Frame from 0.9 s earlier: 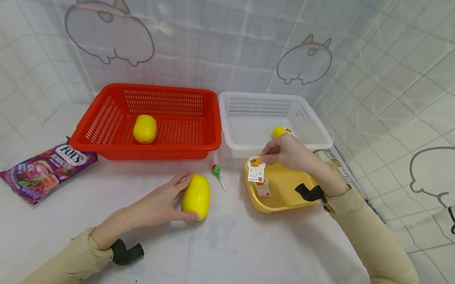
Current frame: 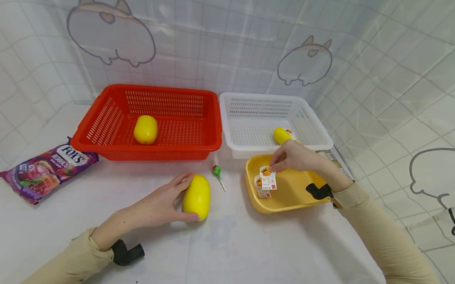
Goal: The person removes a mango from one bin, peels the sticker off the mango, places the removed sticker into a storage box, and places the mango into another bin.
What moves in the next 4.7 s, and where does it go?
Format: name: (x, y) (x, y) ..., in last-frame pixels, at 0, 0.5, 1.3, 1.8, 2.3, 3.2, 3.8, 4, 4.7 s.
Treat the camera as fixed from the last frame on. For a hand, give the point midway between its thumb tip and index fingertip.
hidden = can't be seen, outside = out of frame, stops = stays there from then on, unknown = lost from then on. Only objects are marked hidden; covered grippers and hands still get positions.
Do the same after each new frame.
white fruit label sticker: (268, 178) (278, 183) (281, 187) stops
right hand: (266, 171) (274, 175) (277, 180) (277, 179) (275, 180) (277, 180) (279, 179) (279, 178) (272, 176)

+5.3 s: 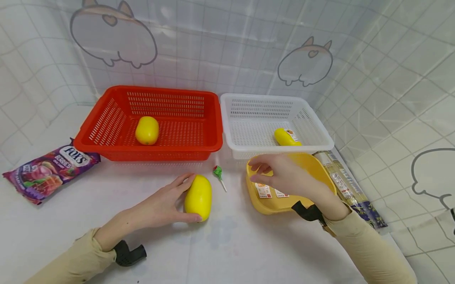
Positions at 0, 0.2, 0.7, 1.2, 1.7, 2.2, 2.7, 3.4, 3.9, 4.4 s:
right hand: (245, 176) (235, 178) (213, 184) (200, 185) (195, 187) (189, 190) stops

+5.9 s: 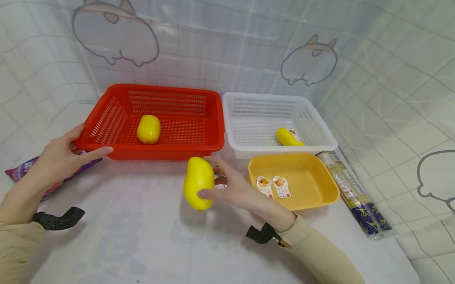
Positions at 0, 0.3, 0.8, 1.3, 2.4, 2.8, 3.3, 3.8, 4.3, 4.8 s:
yellow mango: (199, 183) (198, 179) (196, 169) (194, 154) (180, 130) (177, 119) (176, 113) (175, 110) (170, 109) (171, 114)
right hand: (192, 177) (191, 171) (190, 159) (187, 146) (171, 120) (167, 110) (166, 104) (165, 101) (160, 100) (161, 106)

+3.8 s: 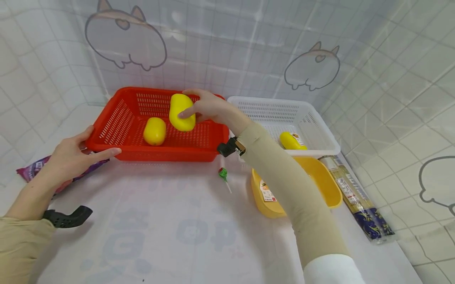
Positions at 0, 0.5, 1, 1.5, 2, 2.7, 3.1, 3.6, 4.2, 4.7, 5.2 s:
yellow mango: (182, 113) (177, 112) (178, 116) (183, 129) (180, 132) (177, 133) stops
right hand: (172, 104) (167, 103) (168, 109) (172, 122) (169, 126) (169, 126) (170, 126) (171, 126) (173, 119) (174, 117) (180, 117)

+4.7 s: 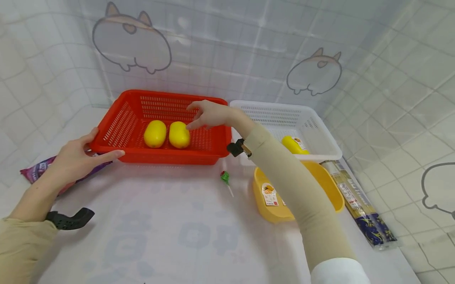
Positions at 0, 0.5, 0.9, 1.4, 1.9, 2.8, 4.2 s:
right hand: (178, 119) (184, 119) (201, 119) (227, 124) (252, 122) (278, 122) (288, 135)

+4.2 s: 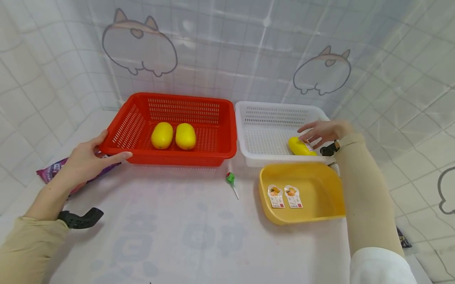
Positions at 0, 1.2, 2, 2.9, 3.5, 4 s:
yellow mango with sticker: (301, 147) (301, 146) (301, 146) (301, 137) (303, 131) (303, 132)
right hand: (294, 135) (292, 144) (291, 142) (291, 130) (293, 123) (294, 123)

